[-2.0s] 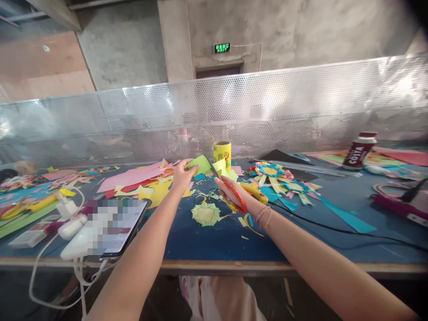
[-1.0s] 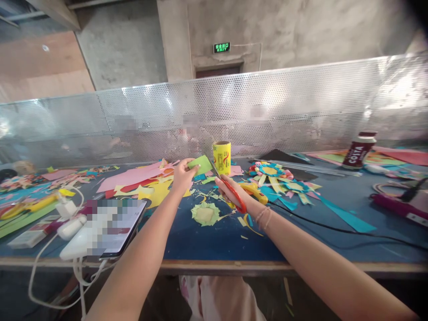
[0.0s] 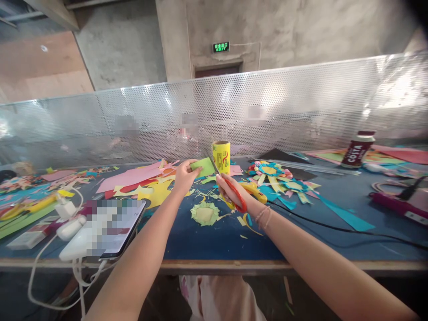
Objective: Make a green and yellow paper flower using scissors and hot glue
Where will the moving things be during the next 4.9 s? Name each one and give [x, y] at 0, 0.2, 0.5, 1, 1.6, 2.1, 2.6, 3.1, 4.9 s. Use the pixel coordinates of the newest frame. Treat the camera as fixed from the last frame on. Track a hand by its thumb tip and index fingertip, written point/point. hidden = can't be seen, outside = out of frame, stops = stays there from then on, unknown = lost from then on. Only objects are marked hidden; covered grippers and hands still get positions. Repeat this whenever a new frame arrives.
red and yellow scissors: [227, 186] [227, 186] [227, 186] [219, 197] [220, 189] [219, 188] [210, 199] [219, 203] [219, 203]
small green paper square: [204, 167] [204, 167] [205, 167] [194, 165] [196, 166] [194, 162] [192, 161] [193, 162] [196, 168]
irregular green paper offcut: [213, 179] [213, 179] [213, 179] [213, 179] [213, 179] [213, 179] [213, 179] [220, 182] [199, 189]
left hand: [203, 168]/[200, 163] [204, 168]/[201, 163] [204, 169]/[201, 164] [191, 166]/[190, 163] [195, 170]/[193, 164] [195, 166]/[192, 164] [193, 165]/[190, 164] [192, 165]/[190, 164] [195, 171]/[193, 170]
right hand: [215, 176]/[220, 185] [215, 176]/[220, 184] [214, 178]/[220, 185] [219, 197]/[217, 187] [220, 191]/[219, 182] [219, 190]/[218, 182] [212, 201]/[210, 194] [232, 194]/[232, 182] unknown

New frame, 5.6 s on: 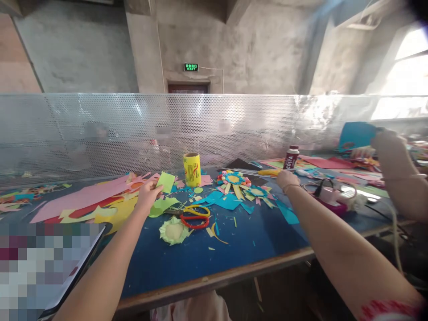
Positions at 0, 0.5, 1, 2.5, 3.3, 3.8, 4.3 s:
red and yellow scissors: [190, 215] [190, 215] [190, 215] [190, 215] [188, 215] [191, 208] [191, 205]
small green paper square: [166, 182] [170, 183] [180, 191] [179, 189] [168, 187] [161, 182] [160, 182]
left hand: [167, 186]/[163, 184] [169, 187]/[165, 186] [181, 196]/[173, 194] [175, 191]/[178, 187] [167, 186]/[167, 185] [159, 183]/[158, 179] [154, 179]/[155, 177]

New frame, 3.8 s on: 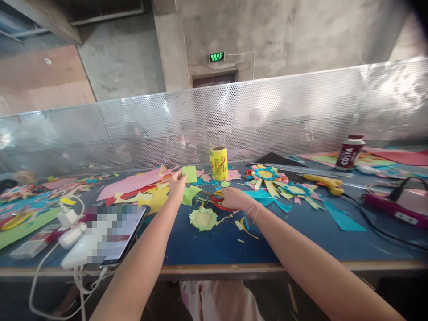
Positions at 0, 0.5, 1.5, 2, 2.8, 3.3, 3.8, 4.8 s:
red and yellow scissors: [218, 201] [218, 198] [219, 191] [220, 190] [222, 192] [220, 192] [226, 200] [226, 200]
small green paper square: [189, 174] [189, 174] [196, 175] [197, 175] [200, 179] [200, 179] [206, 180] [206, 181]
left hand: [188, 174]/[187, 171] [184, 171]/[184, 169] [192, 170]/[190, 168] [194, 171]/[192, 168] [197, 175]/[196, 172] [197, 174]/[195, 173] [208, 181]/[202, 186] [208, 187]/[201, 188]

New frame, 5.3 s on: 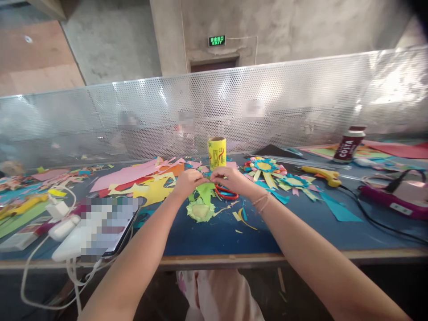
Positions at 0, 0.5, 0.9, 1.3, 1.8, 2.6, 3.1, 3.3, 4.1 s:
small green paper square: [207, 176] [206, 176] [207, 178] [206, 177] [206, 177] [204, 178] [204, 178] [201, 177] [198, 175]
left hand: [208, 179]/[202, 183] [208, 178]/[202, 183] [207, 177]/[200, 181] [208, 177]/[199, 182] [207, 178]/[198, 180] [207, 175]/[201, 181] [206, 172]/[200, 179] [200, 167]/[195, 176] [193, 165]/[192, 172]
right hand: [213, 179]/[212, 183] [213, 178]/[210, 183] [215, 175]/[212, 180] [212, 178]/[212, 181] [211, 179]/[212, 182] [209, 178]/[212, 181] [213, 172]/[215, 176] [213, 171]/[220, 174] [216, 173]/[224, 169]

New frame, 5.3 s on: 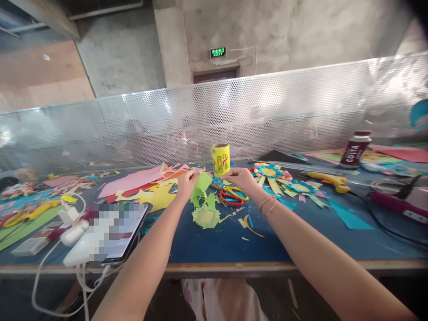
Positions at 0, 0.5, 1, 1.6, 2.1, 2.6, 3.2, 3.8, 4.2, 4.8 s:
small green paper square: [203, 181] [204, 182] [203, 182] [204, 176] [206, 175] [212, 179] stops
left hand: [198, 172]/[195, 181] [199, 172]/[194, 181] [199, 173]/[193, 182] [198, 172]/[199, 176] [201, 176]/[200, 174] [208, 178]/[206, 176] [207, 178]/[207, 178] [211, 179]/[208, 176] stops
right hand: [221, 178]/[225, 179] [222, 175]/[226, 179] [223, 172]/[223, 175] [228, 170]/[231, 179] [230, 176]/[221, 173] [218, 178]/[217, 175] [218, 177]/[216, 177] [216, 182]/[214, 176] stops

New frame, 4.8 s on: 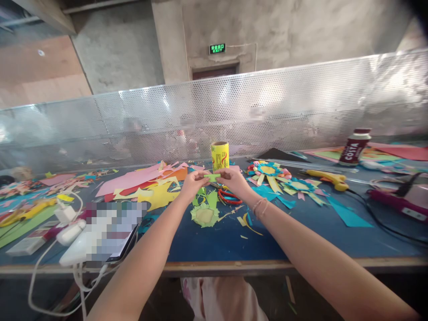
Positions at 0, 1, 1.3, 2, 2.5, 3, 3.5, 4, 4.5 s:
red and yellow scissors: [227, 194] [227, 194] [223, 191] [217, 188] stops
small green paper square: [212, 177] [207, 174] [192, 164] [191, 163] [193, 164] [193, 164] [192, 163] [198, 166] [199, 167]
left hand: [212, 178]/[208, 175] [208, 177]/[204, 176] [197, 168]/[192, 168] [196, 166]/[192, 167] [198, 167]/[194, 167] [199, 167]/[195, 168] [198, 166]/[193, 168] [203, 170]/[197, 171] [205, 170]/[199, 171]
right hand: [216, 179]/[214, 175] [223, 182]/[220, 174] [231, 196]/[231, 197] [206, 184]/[214, 189] [205, 185]/[211, 190] [205, 185]/[211, 191] [204, 184]/[210, 192] [205, 183]/[213, 191] [206, 181]/[212, 191]

